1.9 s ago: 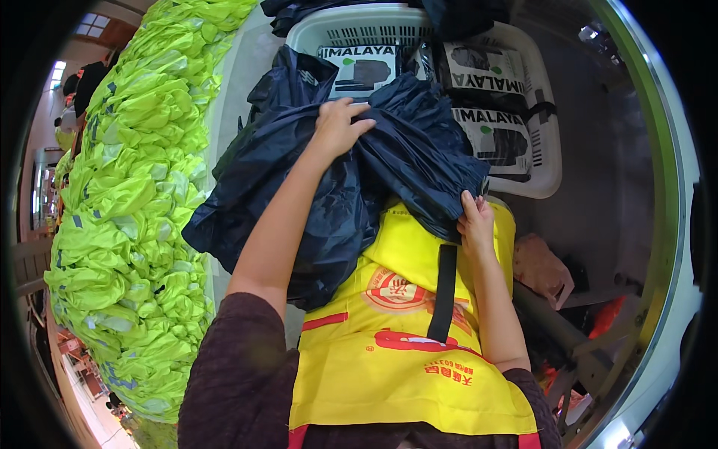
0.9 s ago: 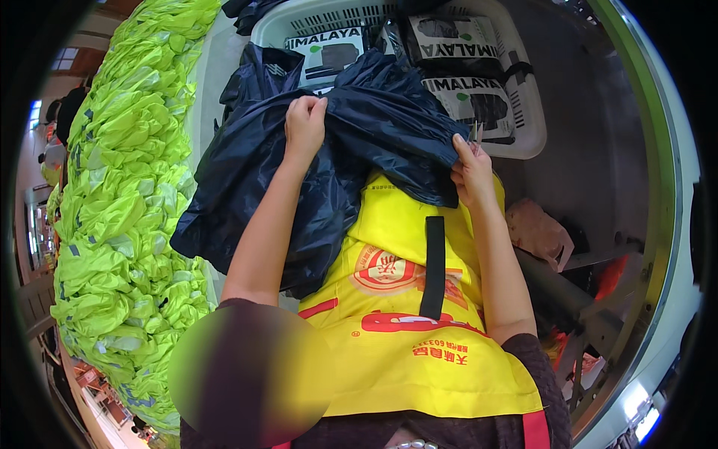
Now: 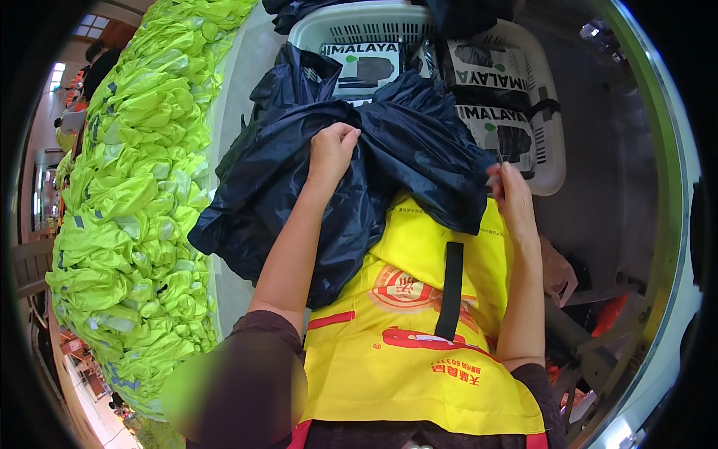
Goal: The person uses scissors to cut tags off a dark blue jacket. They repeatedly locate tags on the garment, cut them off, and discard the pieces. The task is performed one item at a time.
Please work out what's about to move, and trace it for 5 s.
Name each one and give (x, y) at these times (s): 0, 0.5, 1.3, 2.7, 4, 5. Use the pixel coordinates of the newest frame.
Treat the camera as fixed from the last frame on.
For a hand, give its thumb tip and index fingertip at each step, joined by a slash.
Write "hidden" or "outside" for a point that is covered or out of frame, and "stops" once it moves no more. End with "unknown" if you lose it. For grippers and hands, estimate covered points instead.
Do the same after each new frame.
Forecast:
dark navy garment: (370, 146) (365, 148) (374, 143) (383, 150) (451, 105) (464, 204)
small thread snips: (499, 163) (370, 127) (513, 173) (473, 161) hidden (569, 213)
left hand: (356, 131)/(353, 132) (351, 125)/(348, 127) (463, 176)/(461, 174) (393, 134)/(363, 93) (346, 59)/(325, 54) (433, 283)/(451, 274)
right hand: (501, 167)/(491, 174) (374, 136)/(385, 130) (525, 163)/(513, 164) (456, 150)/(462, 163) (536, 179)/(521, 138) (548, 208)/(553, 211)

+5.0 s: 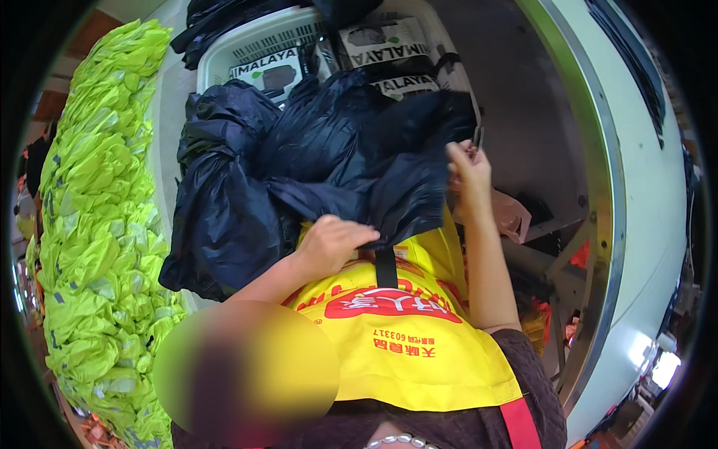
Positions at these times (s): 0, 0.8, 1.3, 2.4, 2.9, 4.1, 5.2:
dark navy garment: (365, 168) (387, 178) (377, 181) (388, 197) (398, 231) (371, 169) (398, 195)
small thread snips: (476, 144) (467, 236) (482, 233) (456, 218) (521, 255) (470, 209) (478, 234)
left hand: (361, 248)/(374, 235) (401, 226)/(404, 210) (307, 180)/(317, 165) (384, 230)/(392, 217) (389, 291)/(402, 292) (429, 213)/(423, 182) (417, 258)/(421, 235)
right hand: (450, 146)/(460, 148) (450, 236)/(462, 237) (474, 237)/(480, 225) (427, 230)/(431, 213) (496, 263)/(500, 256) (454, 214)/(455, 223) (478, 252)/(476, 229)

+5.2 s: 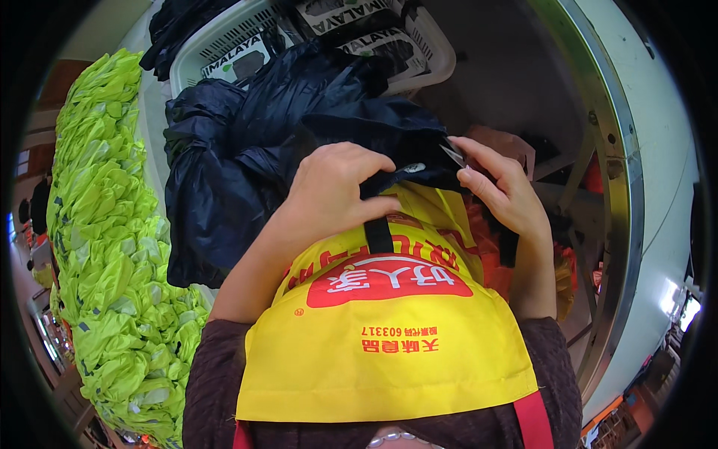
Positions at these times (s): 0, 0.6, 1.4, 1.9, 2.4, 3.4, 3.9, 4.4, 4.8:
dark navy garment: (353, 129) (356, 137) (358, 133) (367, 140) (368, 143) (366, 133) (370, 139) stops
small thread snips: (458, 156) (433, 178) (444, 171) (442, 190) (445, 181) (419, 175) (421, 173) (424, 171) (491, 112)
left hand: (391, 195)/(389, 167) (393, 187)/(385, 177) (392, 184)/(382, 177) (397, 201)/(396, 193) (398, 204)/(396, 194) (388, 194)/(394, 189) (394, 203)/(398, 197) (390, 207)/(397, 205) (379, 204)/(388, 201)
right hand: (461, 175)/(455, 152) (444, 190)/(450, 182) (453, 177)/(462, 182) (440, 201)/(458, 201) (425, 192)/(435, 183) (426, 183)/(450, 181) (431, 178)/(451, 182) (417, 183)/(426, 171) (468, 128)/(465, 142)

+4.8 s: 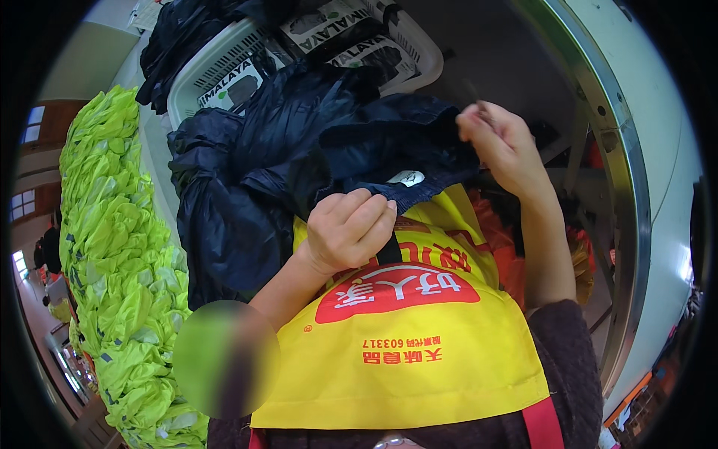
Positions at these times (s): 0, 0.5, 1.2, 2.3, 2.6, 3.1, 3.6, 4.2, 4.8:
dark navy garment: (365, 152) (329, 146) (302, 149) (302, 152) (294, 145) (303, 157) (307, 147) (304, 154) (339, 148)
small thread snips: (479, 106) (358, 88) (345, 163) (330, 153) (334, 124) (316, 126) (329, 165) (372, 112) (425, 78)
left hand: (382, 211)/(390, 208) (359, 194)/(373, 171) (341, 202)/(350, 178) (339, 194)/(347, 190) (316, 180)/(310, 160) (299, 165)/(299, 158) (294, 171)/(297, 165) (351, 191)/(346, 166) (395, 207)/(389, 188)
right hand: (459, 124)/(459, 139) (350, 103)/(339, 90) (343, 182)/(338, 155) (328, 169)/(337, 165) (327, 147)/(331, 157) (320, 148)/(329, 151) (326, 174)/(338, 163) (347, 124)/(358, 105) (394, 99)/(408, 81)

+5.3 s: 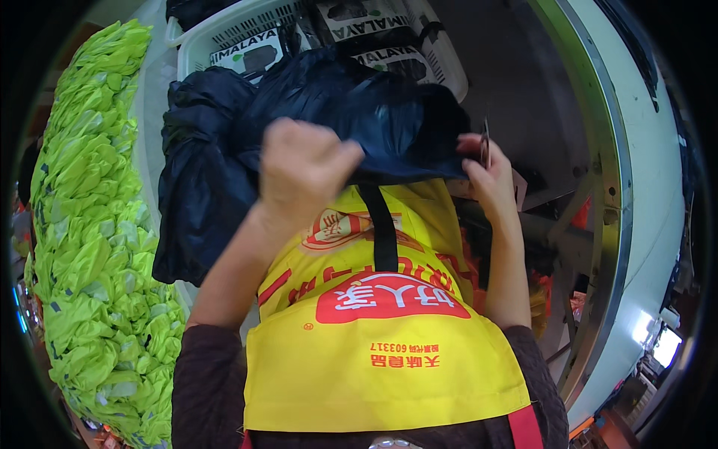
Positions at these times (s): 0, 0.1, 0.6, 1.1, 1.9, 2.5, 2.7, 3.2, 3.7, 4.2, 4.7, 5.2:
dark navy garment: (381, 135) (371, 126) (363, 167) (337, 137) (364, 174) (364, 179) (362, 178) (338, 175) (337, 180) (336, 194) (317, 213) (317, 211)
small thread snips: (485, 144) (435, 190) (361, 105) (423, 111) (430, 106) (439, 105) (439, 107) (452, 157) (447, 185) (473, 197) (368, 160) (374, 150)
left hand: (335, 162)/(351, 153) (298, 110)/(318, 101) (371, 117)/(359, 98) (385, 177)/(357, 157) (381, 214)/(391, 206) (360, 222)/(369, 208) (360, 223)/(367, 208) (268, 187)/(273, 174) (307, 252)/(299, 220) (308, 233)/(313, 219) (257, 177)/(283, 193) (279, 201)/(278, 165)
right hand: (463, 167)/(456, 149) (436, 226)/(415, 212) (390, 125)/(368, 96) (392, 117)/(386, 99) (409, 105)/(407, 87) (419, 103)/(417, 92) (420, 105)/(418, 94) (435, 159)/(436, 139) (407, 190)/(406, 173) (430, 207)/(439, 201) (346, 183)/(352, 173) (360, 163)/(368, 164)

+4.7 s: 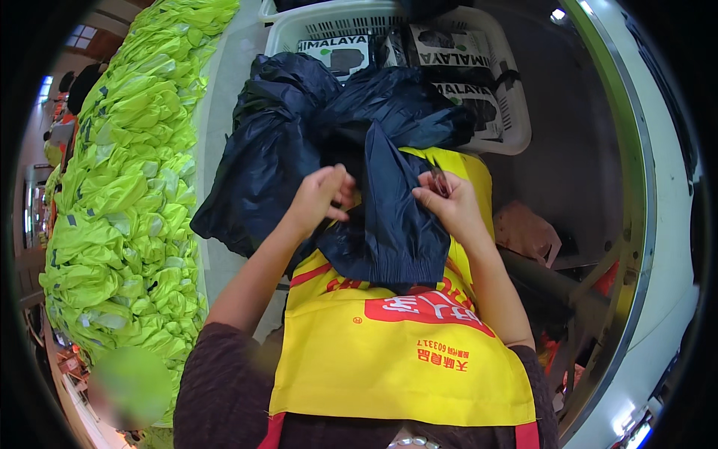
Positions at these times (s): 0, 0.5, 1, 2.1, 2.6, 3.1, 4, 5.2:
dark navy garment: (381, 213) (384, 212) (380, 214) (373, 198) (363, 175) (342, 167) (294, 187) (285, 193)
small thread snips: (440, 181) (448, 173) (391, 144) (408, 137) (474, 170) (451, 142) (399, 139) (453, 149)
left hand: (339, 163)/(354, 186) (351, 191)/(358, 159) (350, 177)/(354, 168) (331, 154)/(332, 142) (379, 266)/(386, 221) (304, 143)/(316, 132) (233, 167)/(259, 156) (218, 189)/(215, 169)
right hand: (415, 195)/(422, 188) (434, 181)/(439, 184) (380, 155)/(389, 155) (394, 137)/(397, 135) (452, 173)/(444, 159) (432, 147)/(425, 128) (387, 134)/(377, 135) (436, 158)/(436, 163)

